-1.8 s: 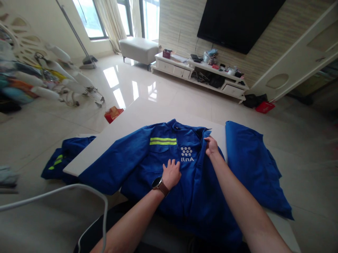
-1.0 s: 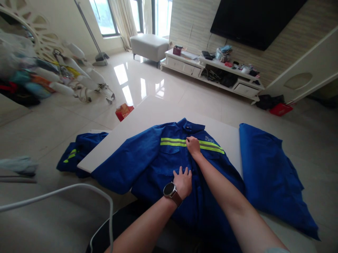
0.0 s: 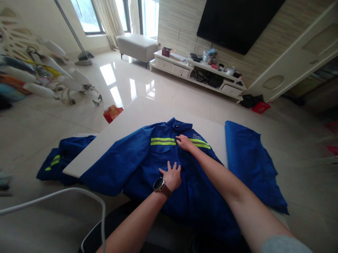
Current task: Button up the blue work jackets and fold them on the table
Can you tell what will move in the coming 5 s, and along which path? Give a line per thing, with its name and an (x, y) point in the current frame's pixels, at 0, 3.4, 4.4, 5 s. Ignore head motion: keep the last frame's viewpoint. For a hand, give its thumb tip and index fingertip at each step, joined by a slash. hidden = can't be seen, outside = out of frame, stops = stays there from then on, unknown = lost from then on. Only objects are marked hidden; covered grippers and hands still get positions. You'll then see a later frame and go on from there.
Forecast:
left hand: (180, 179)/(182, 166) (171, 152)/(170, 147) (171, 131)/(175, 133) (176, 165)/(177, 159)

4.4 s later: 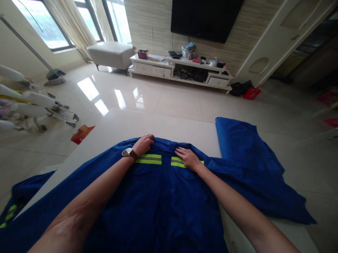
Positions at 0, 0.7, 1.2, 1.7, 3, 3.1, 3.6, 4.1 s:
blue work jacket with reflective stripes: (165, 191) (163, 196) hidden hidden (162, 192) (161, 188) (166, 188) (172, 190)
left hand: (152, 145)/(157, 146) (156, 195)/(160, 184) (134, 244)/(137, 232) (137, 237)/(139, 228) (196, 151)/(197, 150) (195, 143)/(195, 144) (205, 155)/(207, 147) (204, 163)/(206, 154)
right hand: (182, 158)/(174, 153) (324, 201)/(333, 211) unknown

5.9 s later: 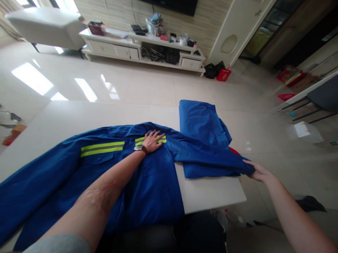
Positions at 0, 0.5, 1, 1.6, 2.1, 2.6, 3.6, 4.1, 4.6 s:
blue work jacket with reflective stripes: (128, 172) (123, 176) (99, 192) (119, 178) (122, 178) (118, 177) (126, 175) (124, 176) (105, 192)
left hand: (162, 141)/(165, 133) (139, 138)/(144, 136) (96, 187)/(105, 186) (103, 178)/(107, 179) (111, 176)/(115, 174) (110, 167)/(112, 170) (88, 188)/(91, 179) outside outside
right hand: (241, 162)/(240, 161) (252, 130)/(253, 129) (68, 238)/(73, 225) (123, 219)/(123, 199) (123, 218)/(124, 218) (101, 236)/(103, 230) (165, 158)/(167, 149) (167, 197)/(167, 188) (185, 210)/(185, 202)

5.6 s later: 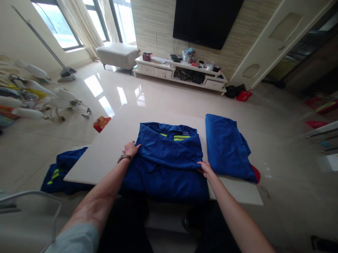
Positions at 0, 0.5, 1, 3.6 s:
blue work jacket with reflective stripes: (166, 160) (164, 161) (163, 162) (181, 176)
left hand: (139, 145)/(135, 143) (113, 168)/(113, 164) unknown
right hand: (197, 159)/(201, 160) (205, 192)/(208, 196) (193, 209)/(193, 204) (242, 191)/(234, 181)

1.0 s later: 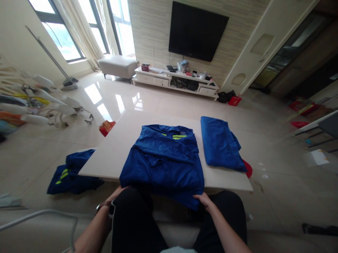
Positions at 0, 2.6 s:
blue work jacket with reflective stripes: (165, 159) (182, 164)
right hand: (193, 195)/(193, 192) (229, 168)/(224, 164)

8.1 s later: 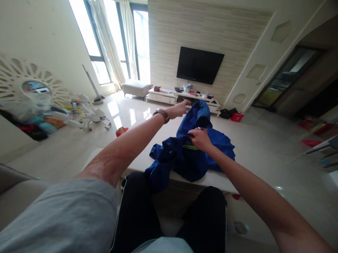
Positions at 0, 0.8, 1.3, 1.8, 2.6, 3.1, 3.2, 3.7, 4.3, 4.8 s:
blue work jacket with reflective stripes: (185, 148) (192, 144) (174, 144) (173, 135) (170, 144) (169, 142) (169, 143) (168, 143) (168, 150) (168, 158)
left hand: (181, 121)/(186, 115) (161, 136)/(163, 139) (125, 79)/(124, 81) (153, 89)/(151, 86) unknown
right hand: (189, 136)/(188, 137) (229, 91)/(228, 100) (251, 70)/(263, 77) (199, 93)/(202, 90) (175, 165)/(175, 158) (169, 159)/(171, 160) (168, 161)/(170, 162) (168, 158)/(166, 155) (170, 158)/(167, 159) (173, 177)/(170, 178)

